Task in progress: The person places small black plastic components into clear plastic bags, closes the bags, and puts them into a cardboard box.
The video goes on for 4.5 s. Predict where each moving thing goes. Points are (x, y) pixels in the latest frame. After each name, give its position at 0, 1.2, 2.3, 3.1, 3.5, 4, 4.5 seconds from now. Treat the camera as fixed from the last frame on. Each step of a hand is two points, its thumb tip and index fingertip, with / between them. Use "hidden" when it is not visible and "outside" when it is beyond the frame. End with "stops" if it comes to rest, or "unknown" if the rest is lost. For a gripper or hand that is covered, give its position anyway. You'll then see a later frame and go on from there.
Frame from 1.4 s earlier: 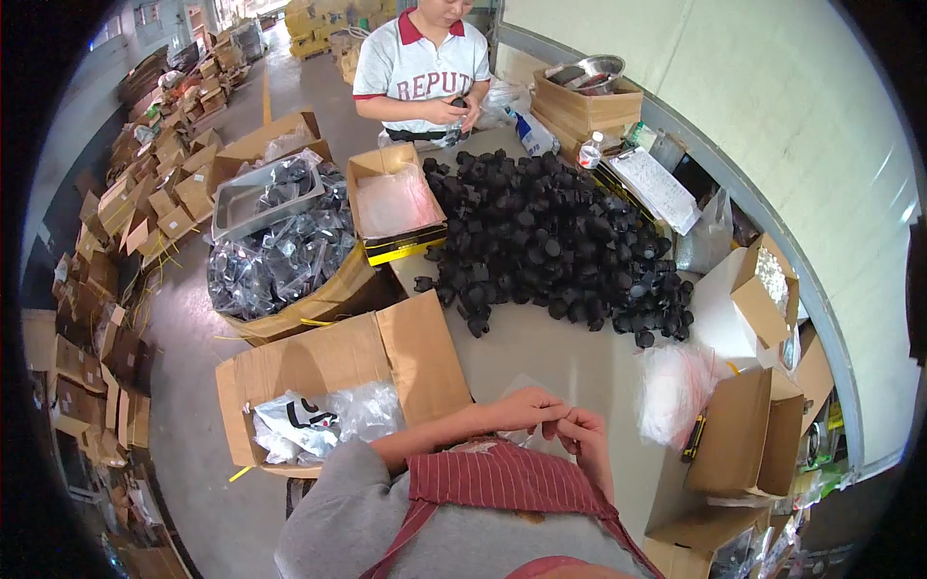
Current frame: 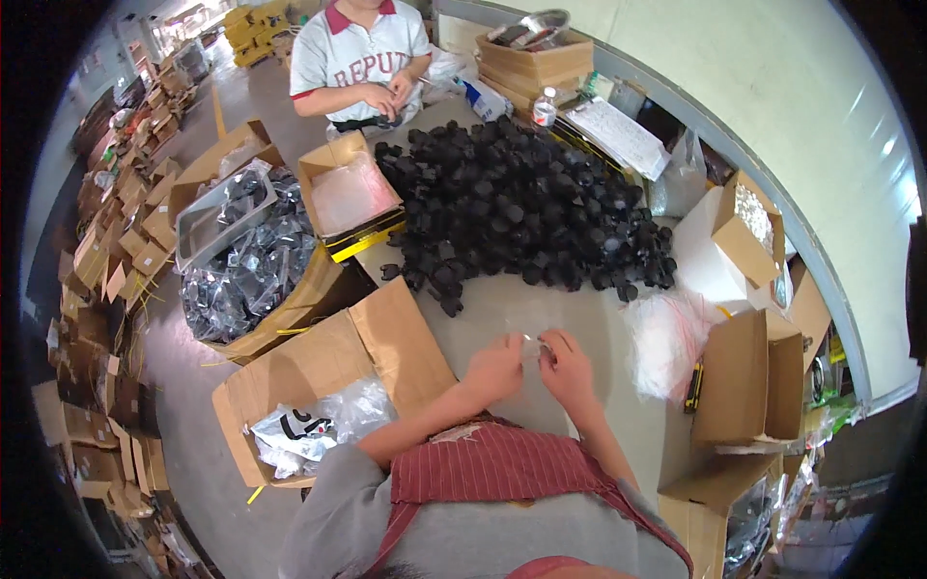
clear plastic zip bag: (519, 330) (483, 310) (494, 322) (486, 331) (490, 330) (494, 327) (510, 336)
black plastic component: hidden (560, 344) (524, 364) (524, 368) (518, 370) (515, 357) (513, 345)
left hand: (518, 364)/(518, 349) (484, 349)/(491, 327) (499, 366)/(500, 355) (510, 372)/(514, 347) (511, 369)/(521, 349) (510, 368)/(522, 346) (506, 371)/(512, 351)
right hand: (547, 354)/(546, 337) (568, 342)/(561, 327) (531, 342)/(515, 366) (519, 371)/(531, 372) (524, 369)/(514, 366) (522, 372)/(515, 363) (516, 373)/(520, 353)

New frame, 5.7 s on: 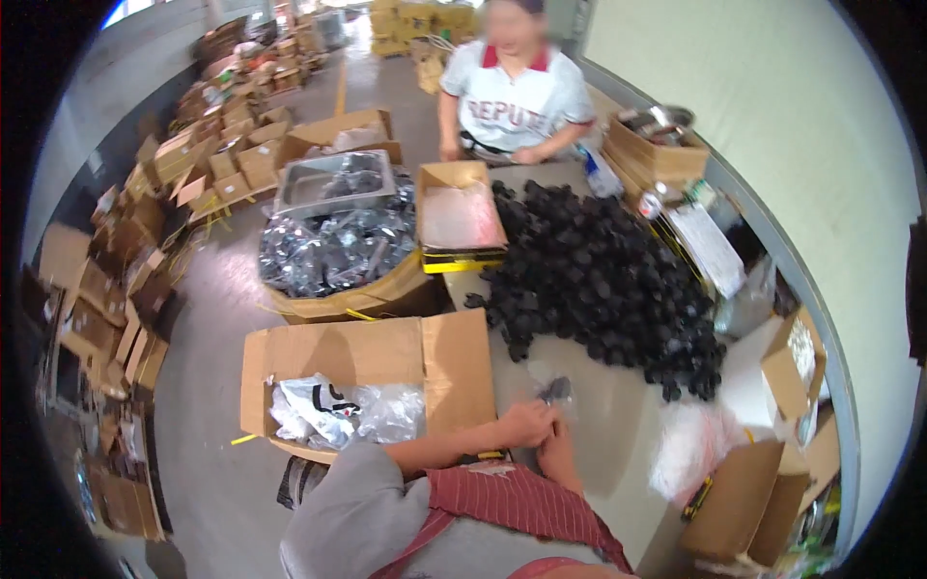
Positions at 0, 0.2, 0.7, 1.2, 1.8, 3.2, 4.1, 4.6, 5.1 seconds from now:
black plastic component: (555, 389) (558, 393) (552, 384) (554, 387) (557, 387) (560, 364) (558, 371) stops
black plastic component: hidden hidden hidden hidden hidden (626, 349) (566, 439) (561, 423) (559, 408)
left hand: (549, 424)/(553, 414) (552, 430)/(560, 417) (529, 418)/(526, 412) (528, 413)/(525, 409) (533, 422)/(533, 413) (522, 405)/(520, 400) (546, 419)/(541, 414) (540, 430)/(537, 424) (543, 431)/(540, 424)
right hand: (536, 441)/(543, 417) (540, 435)/(549, 412) (527, 433)/(537, 408) (520, 428)/(537, 396) (525, 431)/(543, 397) (604, 370)/(621, 351) (573, 444)/(568, 435) (559, 437)/(566, 425) (553, 429)/(568, 422)

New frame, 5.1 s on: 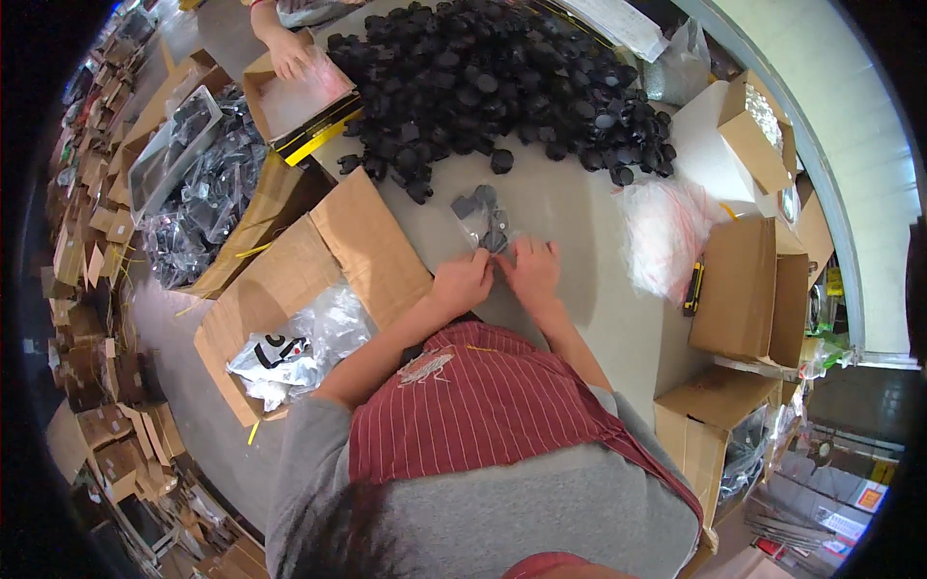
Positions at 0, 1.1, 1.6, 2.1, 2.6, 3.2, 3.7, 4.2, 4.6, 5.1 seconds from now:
clear plastic zip bag: (484, 221) (485, 224) (496, 228) (503, 274) (499, 271) (506, 277) (494, 285) (480, 296) (483, 282) (574, 278)
black plastic component: (474, 201) (484, 207) (495, 204) hidden hidden hidden hidden hidden hidden (588, 262)
black plastic component: (495, 234) (486, 235) (502, 228) hidden hidden hidden hidden hidden hidden (576, 280)
left hand: (490, 267)/(483, 261) (481, 263)/(473, 257) (478, 266)/(470, 259) (481, 261)/(473, 255) (499, 276)/(498, 260) (498, 272)/(500, 264) (491, 281)/(493, 274) (463, 263)/(460, 256) (464, 248)/(460, 246) (521, 279)/(527, 274)
right hand: (501, 260)/(514, 246) (490, 251)/(495, 218) (508, 242)/(520, 219) (530, 282)/(529, 283) (515, 289)/(518, 277) (510, 279)/(514, 267) (506, 285)/(507, 274) (510, 296)/(511, 290) (518, 301)/(524, 300) (594, 277)/(572, 266)

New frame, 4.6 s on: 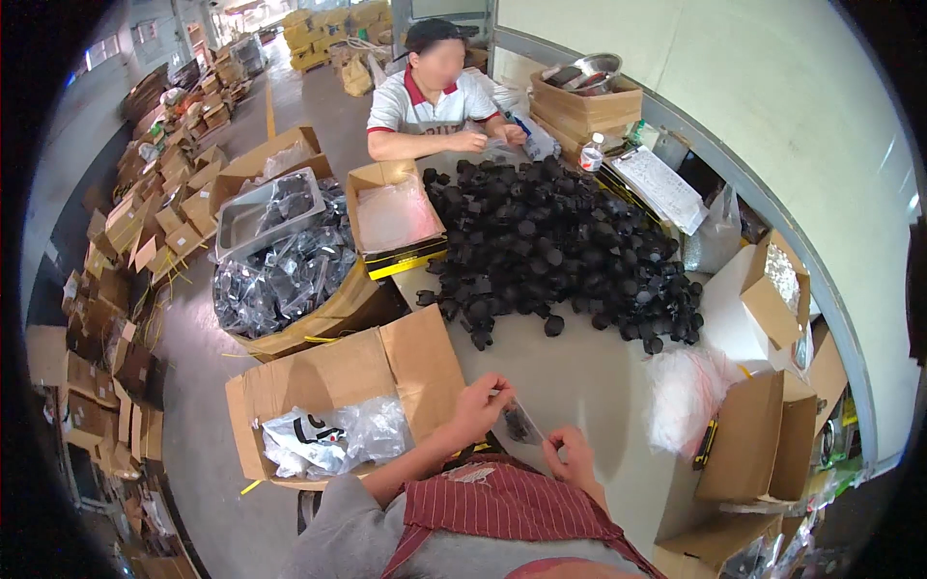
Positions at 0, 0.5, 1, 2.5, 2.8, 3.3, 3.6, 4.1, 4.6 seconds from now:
clear plastic zip bag: (521, 423) (598, 430) (795, 519) hidden hidden hidden hidden hidden hidden
clear plastic zip bag: hidden hidden hidden (591, 418) (577, 410) (586, 423) (586, 418) (576, 412) (543, 413)
left hand: (512, 392)/(508, 389) (555, 424)/(561, 421) (515, 399)/(522, 384) (600, 428)/(604, 392) (581, 421)/(586, 395) (558, 388)/(559, 380) (576, 414)/(591, 383) (570, 403)/(577, 383) (561, 418)/(556, 409)
right hand: (547, 443)/(553, 443) (615, 430)/(598, 420) (780, 538)/(783, 529) (609, 417)/(609, 407) (595, 420)/(595, 407) (595, 441)/(597, 418) (596, 440)/(601, 407) (595, 434)/(595, 411) (559, 433)/(555, 436)

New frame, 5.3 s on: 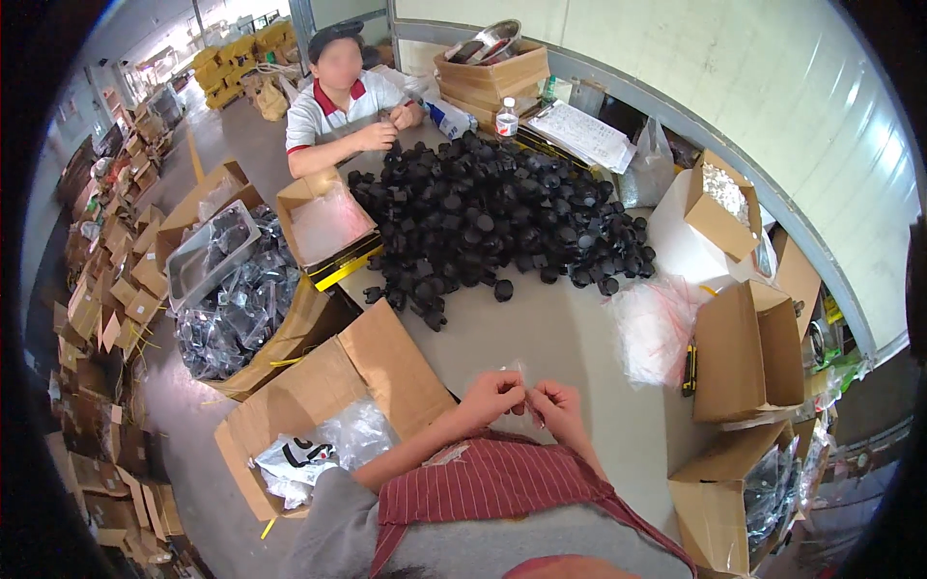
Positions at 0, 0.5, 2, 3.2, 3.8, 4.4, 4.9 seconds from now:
clear plastic zip bag: (519, 388) (488, 373) (398, 282) (474, 356) (492, 343) (486, 358) (481, 366)
black plastic component: hidden hidden hidden (557, 368) (560, 400) (554, 411) (522, 401)
left hand: (525, 389)/(522, 402) (507, 407)/(495, 401) (411, 299)/(407, 290) (488, 394)/(500, 377) (499, 379)/(500, 375) (501, 394)/(495, 389) (502, 396)/(502, 386)
right hand: (528, 396)/(528, 405) (519, 397)/(515, 384) (529, 331)/(521, 323) (568, 371)/(550, 356) (560, 398)/(568, 384) (549, 424)/(558, 404) (526, 411)/(528, 386)

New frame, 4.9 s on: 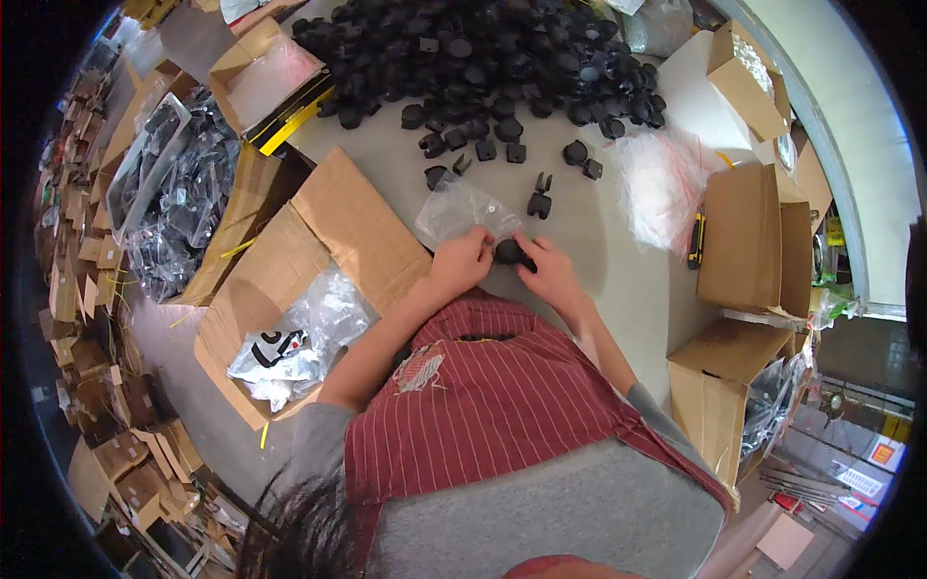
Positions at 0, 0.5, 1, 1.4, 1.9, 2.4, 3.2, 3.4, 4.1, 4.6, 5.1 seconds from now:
clear plastic zip bag: (463, 214) (459, 215) (459, 211) (451, 215) (482, 193) (469, 200) (486, 195) (494, 207) (485, 206) (485, 211) (483, 200)
black plastic component: (513, 255) (514, 249) (510, 245) (511, 245) (511, 234) (498, 221) (508, 238) (506, 235) (490, 213) (490, 215) (488, 205)
left hand: (489, 249)/(488, 237) (489, 247)/(497, 226) (490, 243)/(496, 231) (495, 243)/(502, 231) (487, 236)/(495, 210) (504, 249)/(519, 231) (490, 236)/(507, 219) (481, 239)/(499, 221) (486, 246)/(498, 235) (486, 251)/(494, 241) (475, 238)/(477, 227)
right hand: (518, 268)/(519, 238) (523, 262)/(519, 237) (526, 241)/(529, 235) (512, 254)/(518, 240) (524, 243)/(535, 226) (510, 237)/(510, 209) (498, 248)/(510, 227) (503, 251)/(513, 229) (512, 235)/(517, 226) (512, 236)/(518, 229) (503, 227)/(516, 213)

